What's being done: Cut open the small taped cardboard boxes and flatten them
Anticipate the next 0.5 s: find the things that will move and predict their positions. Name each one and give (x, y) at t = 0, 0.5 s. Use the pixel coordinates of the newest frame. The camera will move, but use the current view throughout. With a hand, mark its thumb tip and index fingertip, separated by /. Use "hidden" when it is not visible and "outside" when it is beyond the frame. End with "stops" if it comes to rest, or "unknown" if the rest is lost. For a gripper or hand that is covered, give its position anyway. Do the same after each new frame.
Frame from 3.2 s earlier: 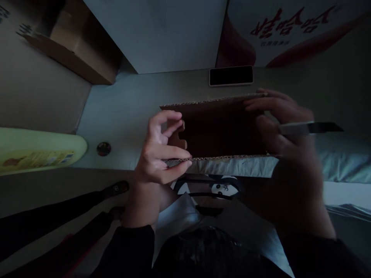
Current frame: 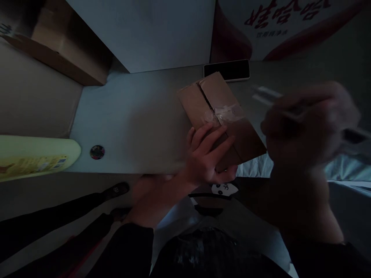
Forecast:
small brown cardboard box: (221, 122) (213, 117)
white utility knife: (310, 120) (260, 135)
right hand: (293, 102)/(271, 105) (233, 128)/(238, 125)

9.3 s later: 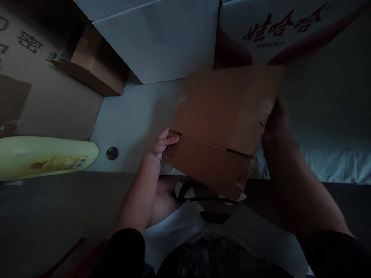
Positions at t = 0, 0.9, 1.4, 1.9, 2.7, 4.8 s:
small brown cardboard box: (223, 127) outside outside hidden hidden hidden
small brown cardboard box: (96, 62) (96, 62) (96, 62) (96, 62) (94, 73) (188, 134)
left hand: (179, 138)/(181, 128) (214, 128)/(208, 124) (209, 127)/(206, 127) (189, 110)/(190, 119) (102, 128)/(110, 135) (180, 120)/(163, 93)
right hand: (277, 89)/(244, 99) outside outside (289, 96)/(288, 81) (82, 80)/(82, 82) (195, 166)/(188, 135)

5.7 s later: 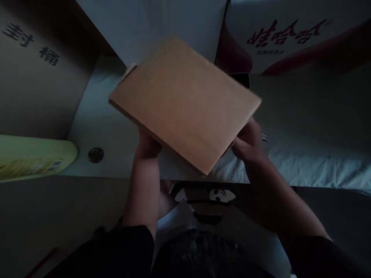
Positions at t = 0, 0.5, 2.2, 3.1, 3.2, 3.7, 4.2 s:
white utility knife: (264, 137) hidden (313, 92) (308, 133) (298, 149) (270, 148) (274, 147)
small brown cardboard box: (184, 106) (227, 127) (240, 128) (233, 130) (232, 130) (223, 130) (224, 130)
right hand: (219, 136)/(214, 117) (236, 116)/(235, 95) (334, 82)/(284, 92) (305, 111)/(288, 133) (269, 120)/(260, 136) (240, 128)/(241, 137) (242, 127)/(245, 136)

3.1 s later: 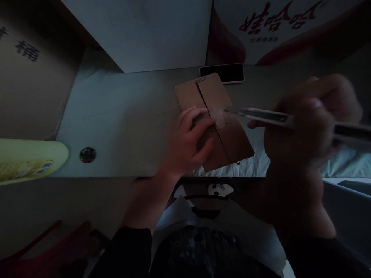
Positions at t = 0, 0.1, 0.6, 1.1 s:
white utility knife: (299, 124) (288, 140) (259, 141) (264, 140)
left hand: (211, 140)/(215, 125) (214, 142)/(216, 127) (209, 135)/(202, 120) (206, 134)/(207, 127)
right hand: (294, 99)/(278, 124) (257, 110)/(250, 129) (229, 121)/(231, 130) (231, 120)/(235, 130)

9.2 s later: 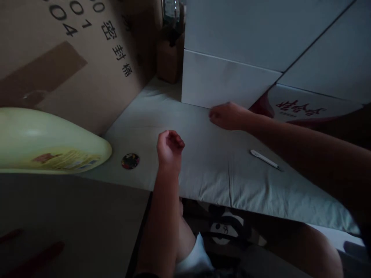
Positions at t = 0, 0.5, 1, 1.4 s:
open brown cardboard box: (170, 58) (161, 61) (157, 76) (150, 98)
left hand: (169, 129)/(174, 136) (161, 126)/(163, 132) (156, 127)/(160, 132) (112, 138)/(124, 149)
right hand: (212, 120)/(212, 121) (158, 67)/(157, 58) unknown

